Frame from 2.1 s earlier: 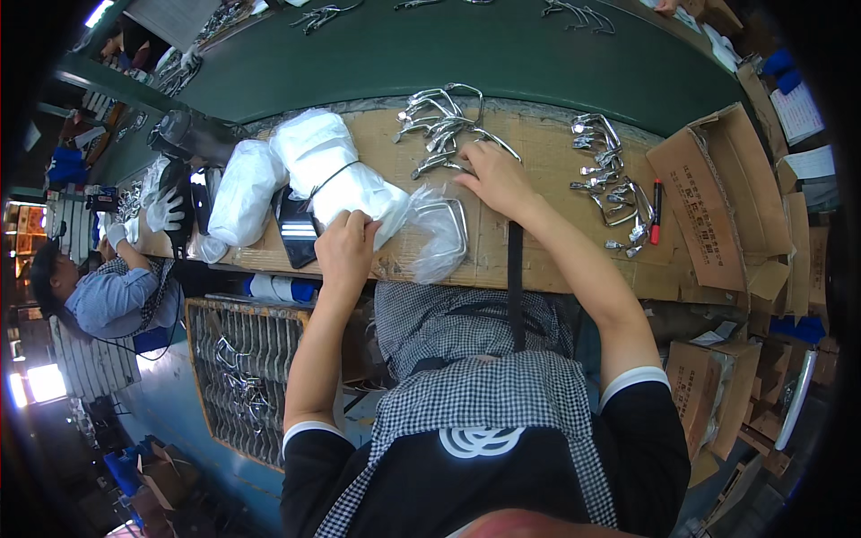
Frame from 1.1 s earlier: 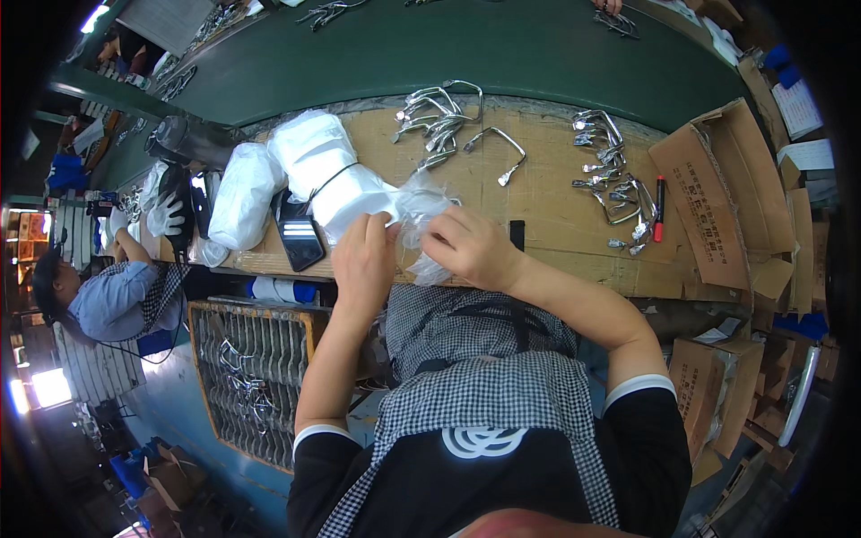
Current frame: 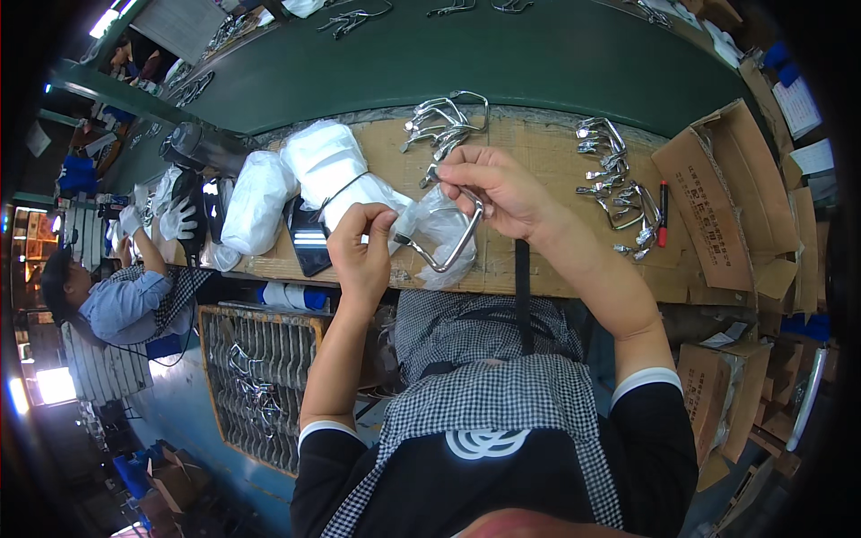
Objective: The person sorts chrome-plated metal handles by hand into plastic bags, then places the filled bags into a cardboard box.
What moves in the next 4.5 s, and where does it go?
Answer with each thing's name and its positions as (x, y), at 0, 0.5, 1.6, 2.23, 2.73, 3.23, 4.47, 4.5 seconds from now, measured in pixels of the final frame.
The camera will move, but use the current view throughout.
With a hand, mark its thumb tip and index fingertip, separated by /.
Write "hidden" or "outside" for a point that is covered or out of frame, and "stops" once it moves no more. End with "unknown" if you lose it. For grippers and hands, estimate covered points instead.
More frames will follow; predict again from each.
chrome handle: (457, 242) (416, 226) hidden hidden hidden hidden hidden hidden
chrome handle: (480, 101) (480, 101) (453, 232) (440, 219) hidden hidden hidden hidden
chrome handle: hidden hidden hidden hidden (453, 135) (437, 207) hidden hidden
chrome handle: hidden hidden hidden hidden hidden hidden (478, 197) (471, 218)
clear plastic bag: hidden hidden (383, 213) (429, 227) hidden hidden hidden hidden
clear plastic bag: hidden hidden hidden hidden (382, 215) (392, 183) hidden hidden
left hand: (393, 213)/(387, 218) (427, 243)/(421, 252) (391, 219)/(388, 219) (381, 230)/(370, 219) (381, 223)/(372, 219) (405, 217)/(405, 217) (386, 214)/(384, 210) (388, 213)/(386, 209)
right hand: (444, 165)/(448, 173) (444, 255)/(449, 251) (437, 153)/(441, 165) (439, 264)/(434, 253) (454, 139)/(451, 130) (436, 180)/(438, 181) (455, 135)/(454, 132) (447, 145)/(450, 147)

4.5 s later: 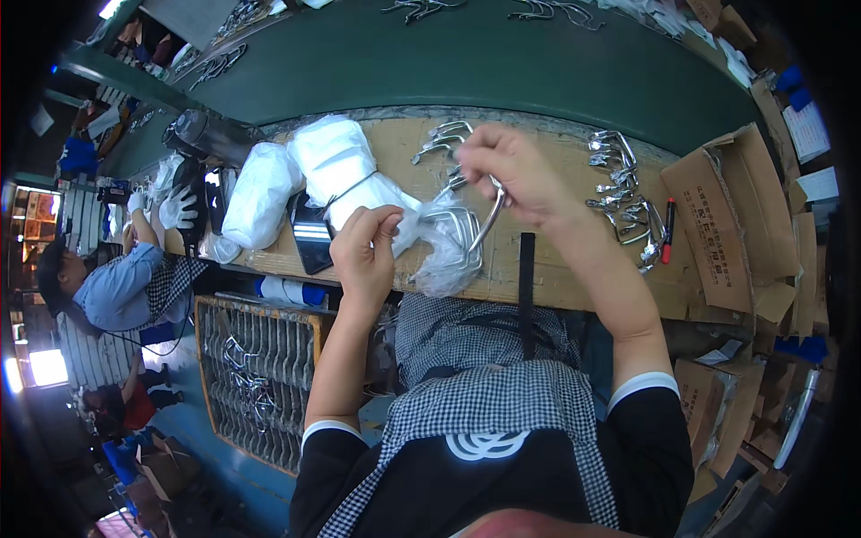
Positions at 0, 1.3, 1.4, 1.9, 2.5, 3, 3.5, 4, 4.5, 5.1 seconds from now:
chrome handle: hidden (468, 152) (474, 184) (491, 224) (447, 251) (466, 226) hidden hidden hidden hidden
chrome handle: hidden hidden hidden hidden (492, 143) (492, 143) (486, 145) (480, 247) (422, 237) (466, 231)
clear plastic bag: hidden (388, 213) (389, 209) (391, 210) (430, 233) (459, 226) hidden hidden hidden hidden
clear plastic bag: hidden hidden hidden hidden hidden hidden (394, 212) (403, 214) (386, 226) (457, 219)
left hand: (399, 214)/(398, 210) (386, 207)/(381, 206) (385, 205)/(382, 204) (395, 204)/(392, 204) (440, 266)/(437, 268) (374, 252)/(366, 246) (392, 218)/(383, 213) (397, 212)/(398, 209) (439, 256)/(438, 253) (392, 246)/(382, 229)
right hand: (466, 149)/(467, 151) (472, 144)/(462, 133) (471, 147)/(465, 134) (467, 176)/(470, 176) (461, 270)/(459, 260) (446, 276)/(445, 259) (484, 155)/(479, 142) (463, 164)/(466, 172) (458, 269)/(467, 267) (466, 281)/(470, 271)

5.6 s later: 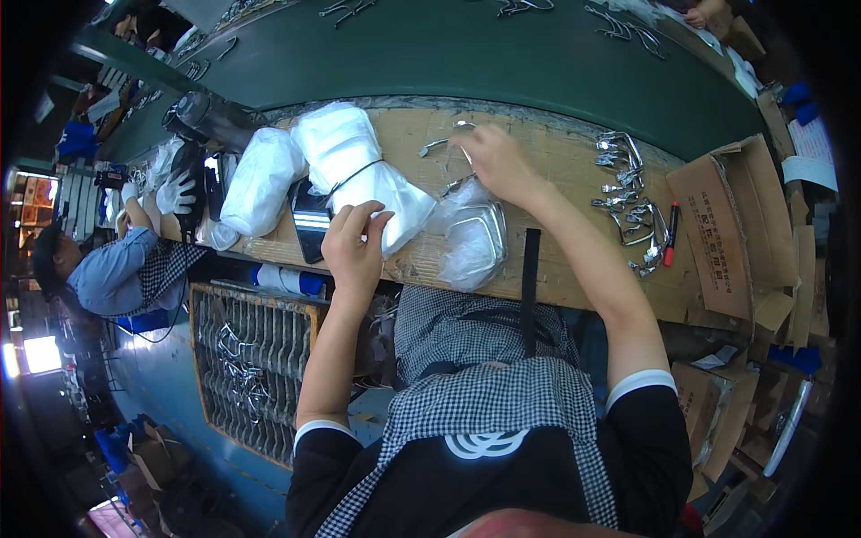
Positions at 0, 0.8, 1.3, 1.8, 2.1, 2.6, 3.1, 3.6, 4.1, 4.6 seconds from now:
bunch of chrome handles: (620, 168) (620, 168) (620, 168) (620, 168) (620, 168) (620, 168) (618, 174) (505, 148) stops
chrome handle: (464, 134) (438, 247) hidden hidden hidden hidden hidden hidden hidden hidden
chrome handle: (444, 145) (444, 145) (450, 148) (469, 225) (437, 231) (467, 215) hidden hidden hidden hidden
chrome handle: hidden hidden hidden hidden hidden hidden hidden (510, 125) (481, 232) (471, 224)
clear plastic bag: (397, 208) (415, 225) hidden hidden hidden hidden hidden hidden hidden hidden
clear plastic bag: hidden hidden (392, 199) (399, 205) (403, 216) (452, 216) hidden hidden hidden hidden
clear plastic bag: hidden hidden hidden hidden hidden hidden hidden (390, 208) (405, 207) (455, 222)
left hand: (384, 214)/(378, 211) (464, 259)/(457, 256) (399, 216)/(393, 214) (398, 203)/(397, 202) (436, 239)/(433, 241) (373, 239)/(371, 228) (381, 226)/(379, 223) (387, 214)/(375, 217) (406, 213)/(409, 208) (419, 237)/(418, 227)
right hand: (472, 158)/(456, 147) (474, 270)/(480, 264) (453, 178)/(447, 173) (455, 147)/(456, 152) (448, 244)/(457, 237) (440, 277)/(439, 247) (613, 195)/(612, 156) (519, 133)/(526, 126) (477, 154)/(478, 164) (476, 268)/(477, 258)

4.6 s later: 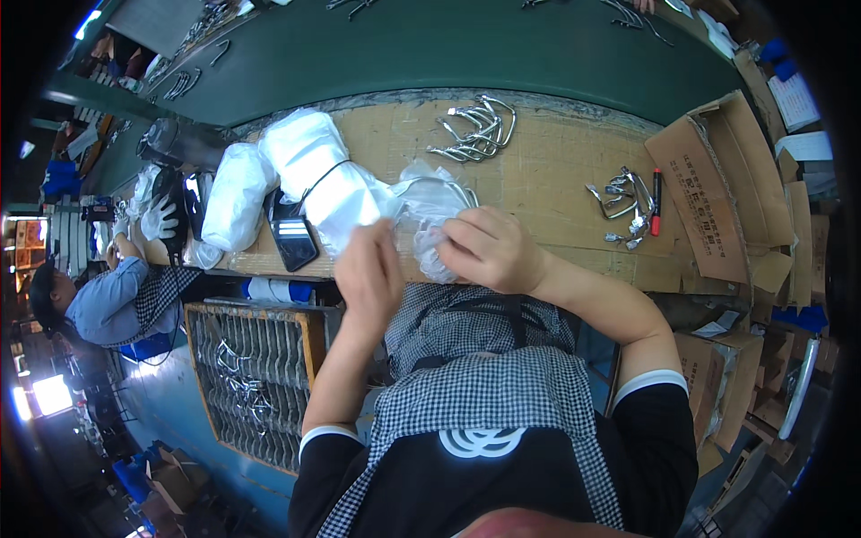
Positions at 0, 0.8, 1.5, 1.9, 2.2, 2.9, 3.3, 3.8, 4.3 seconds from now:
chrome handle: hidden (452, 215) (436, 204) hidden hidden hidden hidden hidden hidden
chrome handle: hidden hidden hidden (462, 115) (452, 208) (416, 260) (429, 242) (439, 247) (433, 242)
clear plastic bag: hidden (371, 200) (428, 204) hidden hidden hidden hidden hidden hidden
clear plastic bag: hidden hidden hidden (366, 205) (364, 204) (394, 251) (410, 253) (437, 247) (428, 240)
left hand: (391, 234)/(388, 224) (372, 206)/(371, 207) (369, 229)/(360, 222) (362, 214)/(350, 212) (360, 204)/(357, 206) (430, 279)/(422, 276) (346, 256)/(341, 239) (367, 230)/(360, 225) (421, 262)/(415, 240)
right hand: (451, 260)/(450, 249) (436, 140)/(439, 147) (432, 260)/(423, 243) (462, 118)/(461, 108) (426, 128)/(426, 132) (451, 285)/(458, 284) (434, 266)/(415, 255) (441, 235)/(443, 225) (442, 232)/(445, 219)

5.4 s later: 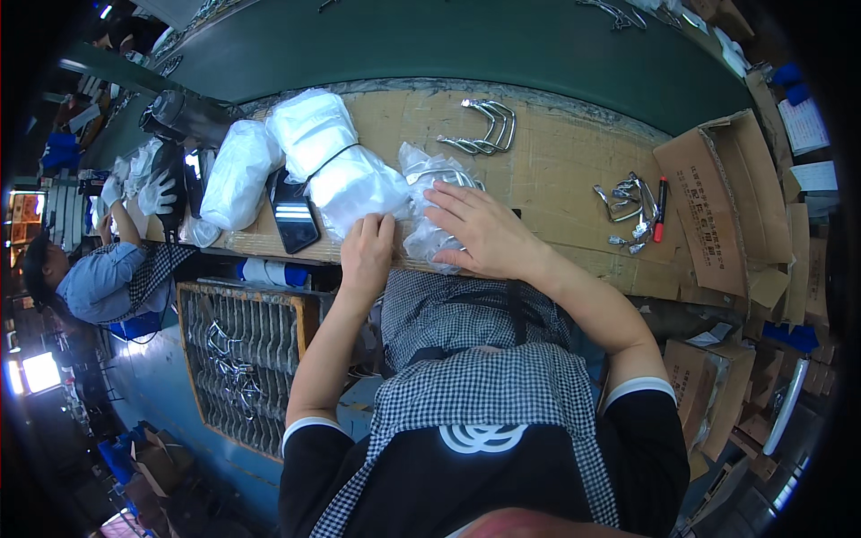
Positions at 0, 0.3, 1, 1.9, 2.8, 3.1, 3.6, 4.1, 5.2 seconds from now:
chrome handle: (486, 128) (477, 135) (423, 239) (428, 235) hidden hidden hidden hidden hidden
chrome handle: (500, 128) (500, 128) (500, 128) (500, 128) (478, 143) (438, 178) (441, 202) hidden hidden
chrome handle: (513, 125) (513, 125) (513, 125) (513, 125) (513, 125) (513, 125) (513, 125) (458, 112) hidden
clear plastic bag: hidden (370, 195) (374, 186) (419, 223) hidden hidden hidden hidden hidden
clear plastic bag: hidden hidden hidden hidden (366, 192) (366, 170) (428, 206) hidden hidden
left hand: (386, 236)/(388, 218) (382, 218)/(375, 216) (394, 206)/(396, 197) (432, 254)/(435, 247) (366, 198)/(363, 191) (391, 204)/(392, 202) (380, 219)/(375, 208) (366, 199)/(360, 190) (466, 255)/(435, 207)
right hand: (437, 249)/(436, 215) (485, 143)/(480, 125) (454, 167)/(455, 166) (452, 259)/(458, 256) (474, 105)/(471, 104) (438, 137)/(439, 147) (437, 240)/(432, 230) (453, 117)/(453, 107) (421, 169)/(441, 160)

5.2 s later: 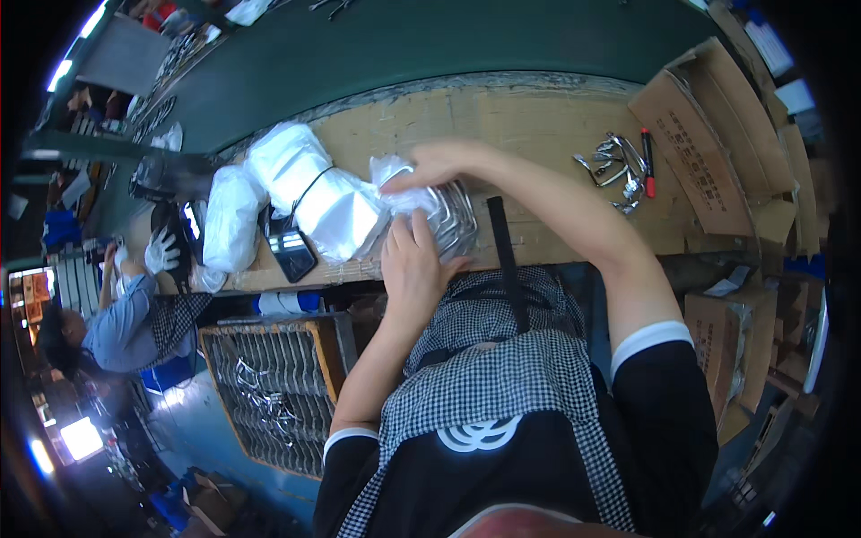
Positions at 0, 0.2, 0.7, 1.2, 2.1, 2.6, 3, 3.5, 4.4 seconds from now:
stack of bagged chrome handles: (430, 210) (440, 215) (640, 96) (728, 129) (706, 109) stops
bunch of chrome handles: (612, 169) (612, 169) (612, 169) (612, 169) (549, 127) (444, 115) (423, 108) stops
chrome handle: hidden hidden hidden hidden hidden (433, 117) (436, 204) (417, 212) (421, 204)
chrome handle: hidden hidden hidden hidden hidden hidden hidden (445, 117) (439, 216)
clear plastic bag: hidden hidden hidden hidden hidden (354, 205) (358, 207) (403, 197) (418, 211)
left hand: (458, 251)/(417, 211) (446, 254)/(419, 218) (529, 142)/(579, 113) (527, 189)/(558, 159) (374, 241)/(356, 221) (352, 213)/(343, 212) (361, 203)/(363, 199) (395, 218)/(390, 214) (363, 207)/(362, 199)
right hand: (396, 177)/(416, 163) (407, 219)/(409, 209) (591, 96)/(560, 62) (709, 108)/(700, 102) (526, 151)/(523, 121) (431, 120)/(424, 109) (411, 135)/(415, 138) (432, 230)/(428, 219) (410, 135)/(412, 141)

